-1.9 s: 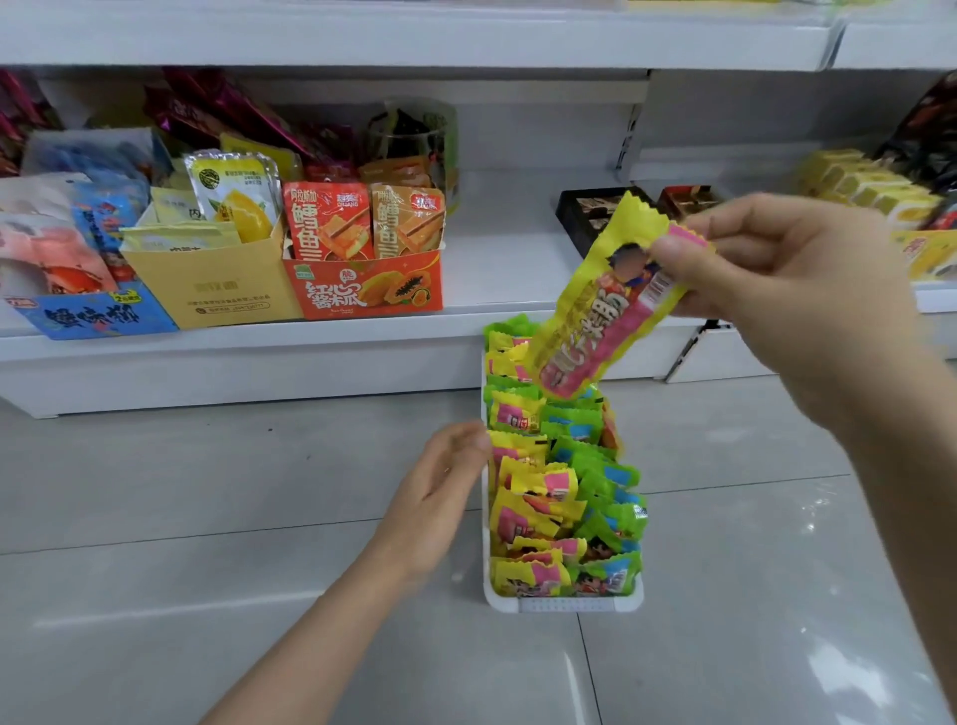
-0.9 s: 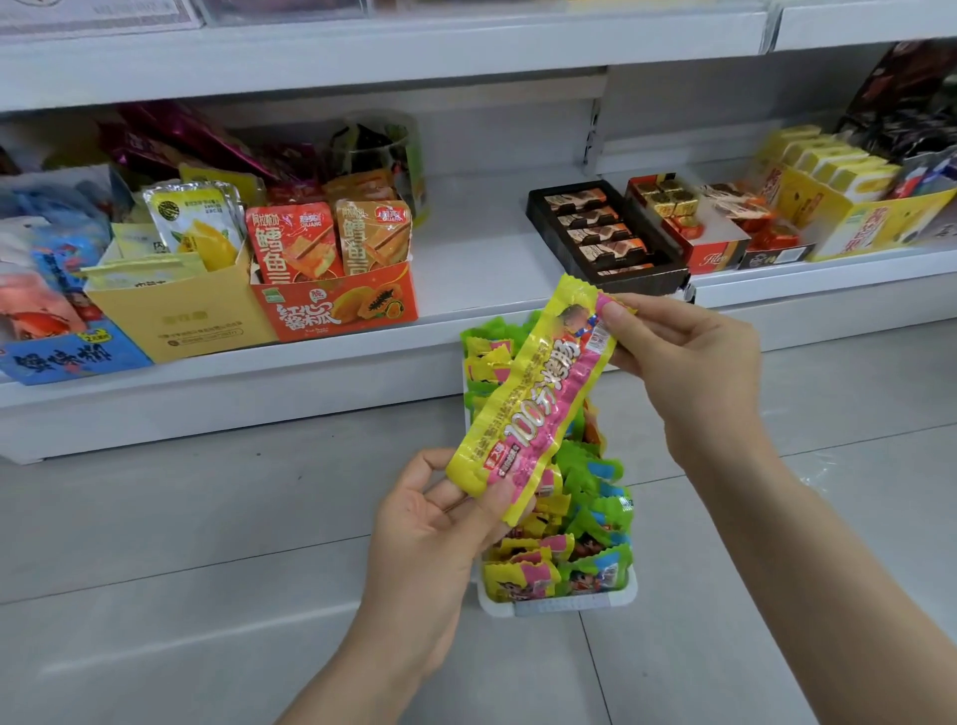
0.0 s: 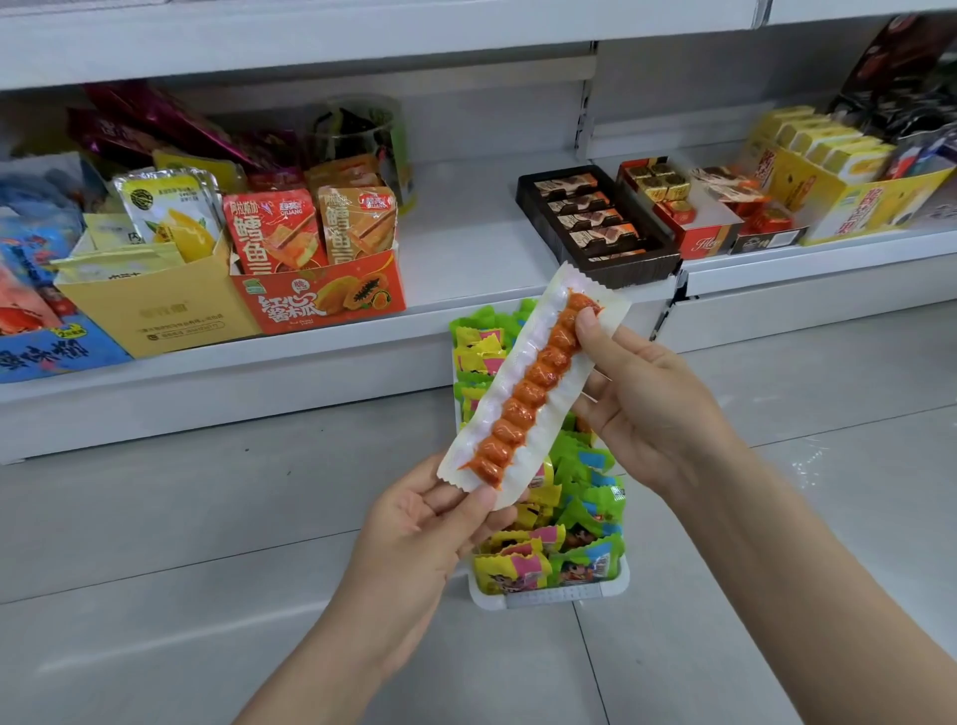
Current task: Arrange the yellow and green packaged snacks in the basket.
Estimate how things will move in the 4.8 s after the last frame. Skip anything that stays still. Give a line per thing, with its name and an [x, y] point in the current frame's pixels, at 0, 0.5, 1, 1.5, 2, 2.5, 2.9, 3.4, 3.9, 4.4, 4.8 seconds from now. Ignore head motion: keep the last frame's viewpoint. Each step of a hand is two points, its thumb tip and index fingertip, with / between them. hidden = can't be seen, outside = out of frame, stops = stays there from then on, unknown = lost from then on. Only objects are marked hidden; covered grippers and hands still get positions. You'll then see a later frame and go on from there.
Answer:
yellow and pink sausage packet: [534, 389] [525, 394] [637, 276] [553, 331] [486, 429] [489, 445] [490, 450] [490, 450] hidden hidden hidden
yellow and pink sausage packet: [482, 407] [482, 407] [482, 407] [482, 407] [482, 407] [482, 407] [482, 407] [476, 415] [547, 322] [526, 382] [513, 372]
left hand: [494, 494]/[502, 454] [484, 466]/[492, 429] [428, 423]/[433, 410] [506, 440]/[499, 429] [498, 475]/[505, 463] [490, 471]/[502, 468] [485, 457]/[502, 459] [501, 487]/[501, 459] [504, 467]/[479, 400] [491, 484]/[483, 461] [469, 450]/[460, 460]
right hand: [574, 321]/[547, 324] [574, 296]/[515, 328] [700, 248]/[680, 270] [608, 305]/[592, 310] [495, 407]/[497, 406] [486, 415]/[484, 408] [512, 384]/[507, 381] [480, 392]/[492, 387] [586, 210]/[601, 213] [585, 280]/[583, 268] [549, 289]/[561, 287]

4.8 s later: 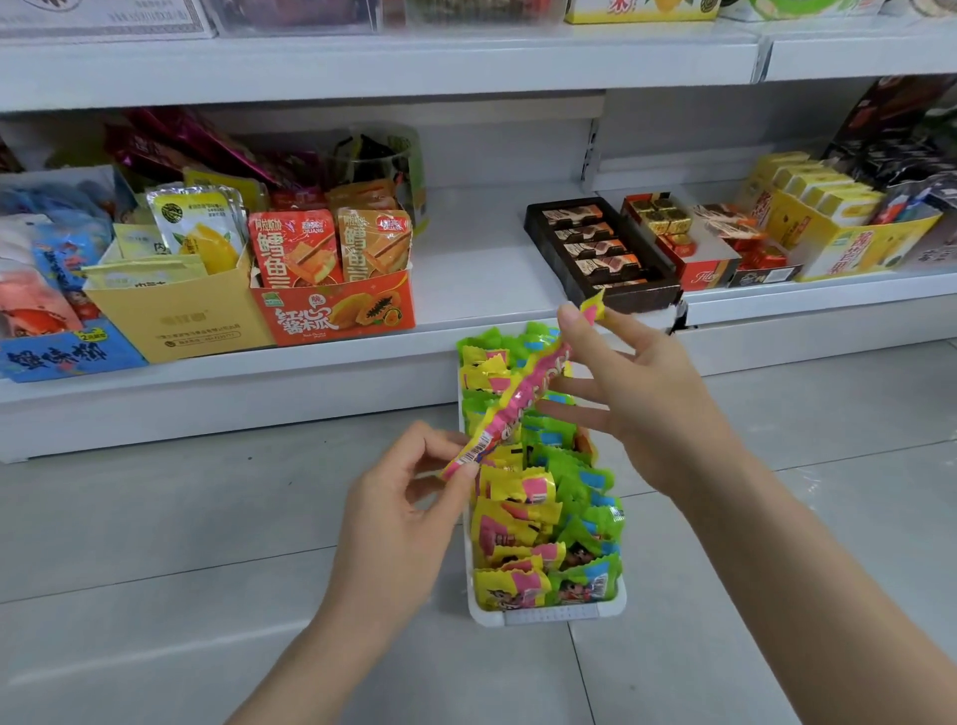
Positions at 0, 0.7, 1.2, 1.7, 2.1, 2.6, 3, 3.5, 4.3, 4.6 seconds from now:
yellow and pink sausage packet: [522, 392] [517, 397] [527, 411] [511, 391] [568, 328] [560, 338] [563, 343] [485, 438] stops
left hand: [475, 465]/[467, 474] [494, 496]/[480, 440] [484, 459]/[503, 429] [468, 436]/[461, 417] [499, 451]/[489, 415] [521, 468]/[501, 467] [508, 486]/[504, 470] [501, 492]/[506, 468] stops
right hand: [558, 314]/[568, 312] [558, 334]/[535, 335] [528, 354]/[508, 338] [564, 338]/[547, 314] [623, 293]/[627, 268] [620, 300]/[622, 287] [616, 309]/[617, 292] [488, 418]/[487, 408] [497, 400]/[488, 384] [490, 418]/[499, 399]

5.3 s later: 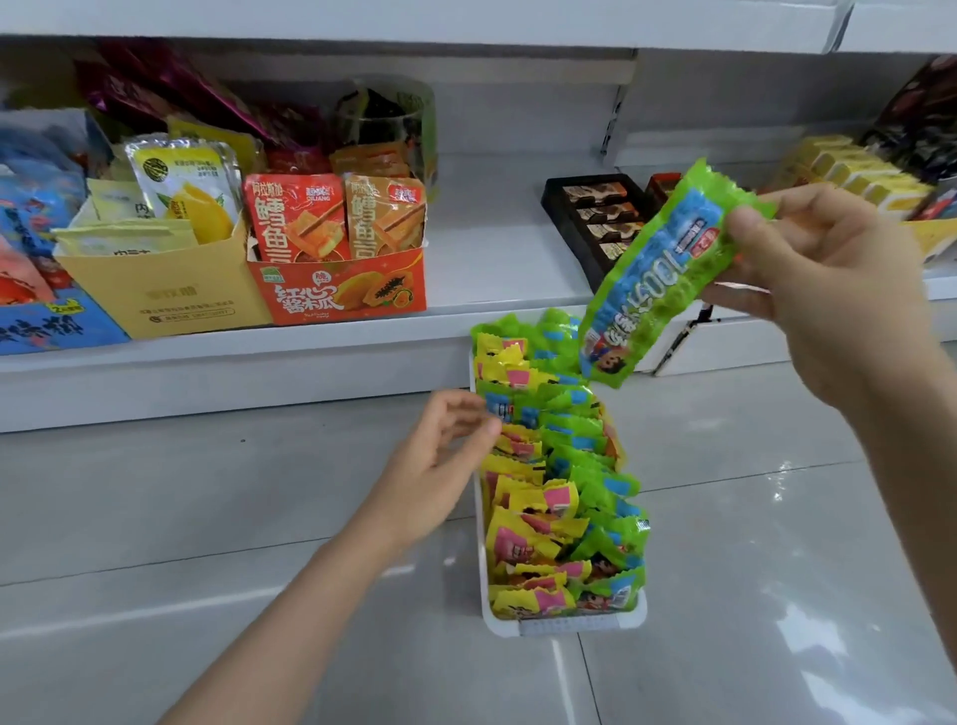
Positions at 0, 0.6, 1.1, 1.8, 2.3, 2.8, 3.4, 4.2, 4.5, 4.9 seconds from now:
green and blue sausage packet: [668, 272] [621, 348] [591, 379] [599, 370] [592, 385] [556, 384] [560, 348] [588, 339] [516, 402] [498, 414]
left hand: [508, 424]/[494, 411] [555, 443]/[547, 404] [522, 481]/[502, 450] [551, 454]/[522, 444] [544, 507]/[542, 445] [531, 466]/[537, 442] [475, 436]/[453, 376] [515, 458]/[515, 442] stops
right hand: [738, 206]/[746, 216] [622, 285]/[638, 297] [598, 291]/[615, 304] [595, 296]/[546, 311] [588, 300]/[559, 307] [573, 305]/[539, 309] [586, 302]/[569, 307] [614, 310]/[602, 289] [512, 385]/[505, 355] [490, 408]/[488, 395]

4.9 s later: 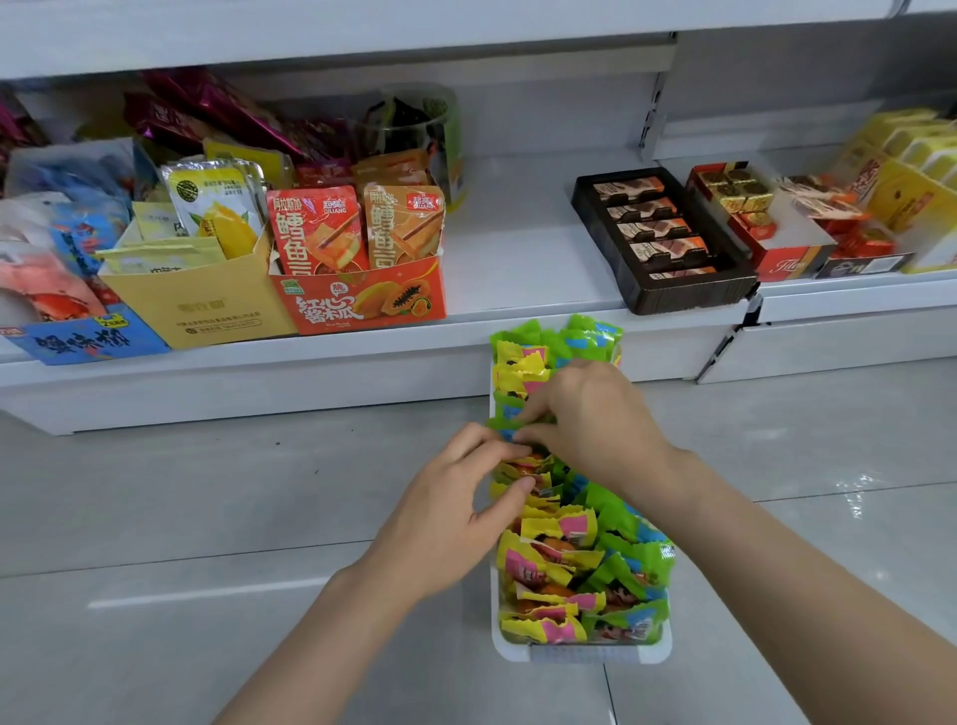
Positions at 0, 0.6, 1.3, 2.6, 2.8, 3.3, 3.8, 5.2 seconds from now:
green and blue sausage packet: hidden [526, 410] [545, 345] [560, 391] [545, 374] [537, 389] [541, 368] [657, 271]
left hand: [529, 479]/[533, 455] [529, 476]/[534, 451] [526, 477]/[532, 442] [509, 474]/[474, 487] [496, 457]/[462, 483] [492, 479]/[497, 494] [511, 438]/[513, 412] [558, 440]/[540, 386]
right hand: [506, 420]/[506, 406] [532, 373]/[535, 378] [574, 287]/[585, 298] [608, 316]/[622, 314] [605, 295]/[593, 301] [596, 305]/[562, 320] [615, 295]/[582, 291] [723, 237]/[702, 216]

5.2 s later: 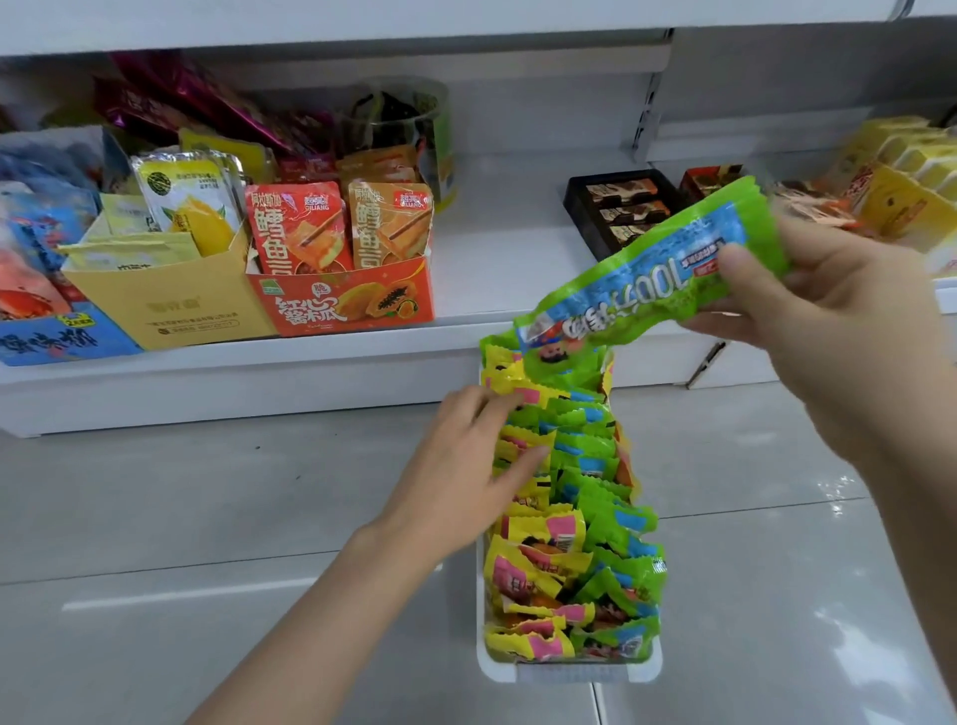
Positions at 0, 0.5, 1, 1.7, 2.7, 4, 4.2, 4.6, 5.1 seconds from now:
green and blue sausage packet: [653, 278] [531, 384] [508, 419] [530, 431] hidden hidden hidden hidden hidden
yellow and pink sausage packet: hidden hidden hidden [505, 406] [635, 317] [556, 391] [557, 378] [551, 378] [566, 381]
left hand: [547, 450]/[530, 393] [528, 485]/[524, 454] [527, 485]/[523, 446] [523, 478]/[521, 457] [532, 412]/[527, 388] [483, 464]/[475, 482] [529, 507]/[498, 476] [512, 489]/[514, 439] [443, 425]/[478, 389]
right hand: [722, 244]/[701, 222] [566, 355]/[542, 335] [508, 403]/[510, 382] [518, 391]/[530, 378] [724, 192]/[722, 206] [602, 305]/[575, 333] [610, 316]/[576, 318] [613, 305]/[575, 300] [627, 313]/[603, 321]

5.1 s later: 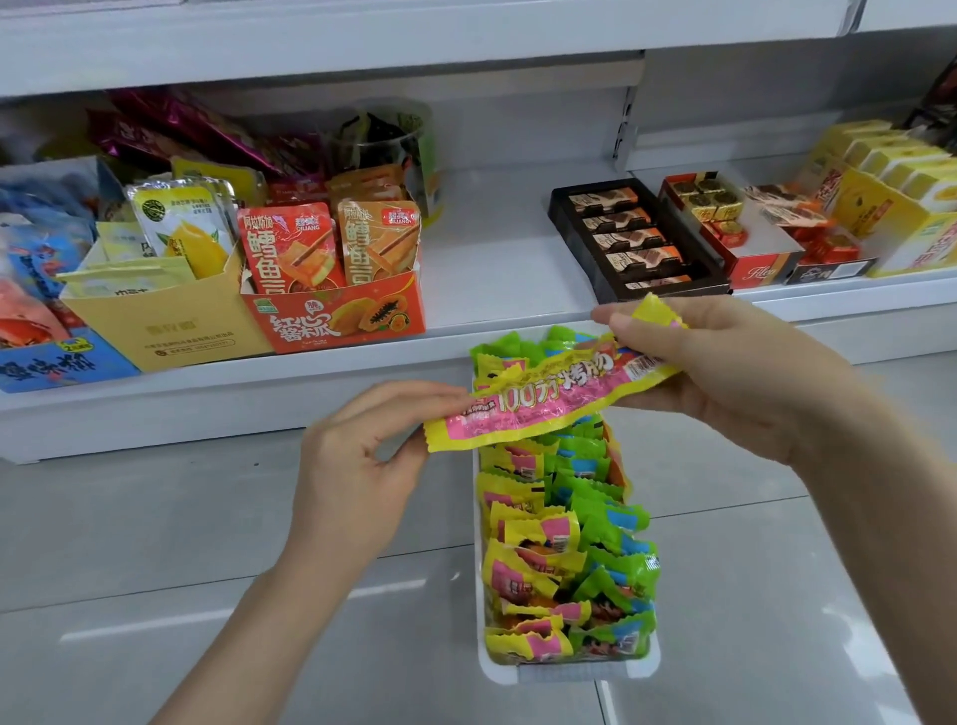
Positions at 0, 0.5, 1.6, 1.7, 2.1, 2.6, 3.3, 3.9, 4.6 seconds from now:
yellow and pink sausage packet: [553, 386] [623, 290] [500, 410] [506, 410] [509, 429] [512, 433] [512, 433] [512, 433] hidden
yellow and pink sausage packet: hidden hidden hidden hidden hidden [510, 404] [503, 408] [608, 245] [516, 352]
left hand: [437, 433]/[469, 397] [511, 435]/[504, 389] [502, 466]/[505, 435] [500, 466]/[503, 436] [503, 466]/[496, 449] [503, 473]/[493, 430] [490, 431]/[503, 427] [480, 407]/[498, 405] [486, 431]/[492, 396]
right hand: [609, 318]/[587, 327] [677, 271]/[664, 270] [487, 416]/[514, 416] [503, 402]/[517, 382] [494, 408]/[484, 403] [538, 388]/[539, 383] [503, 395]/[512, 380] [653, 133]/[658, 152] [549, 264]/[562, 263]

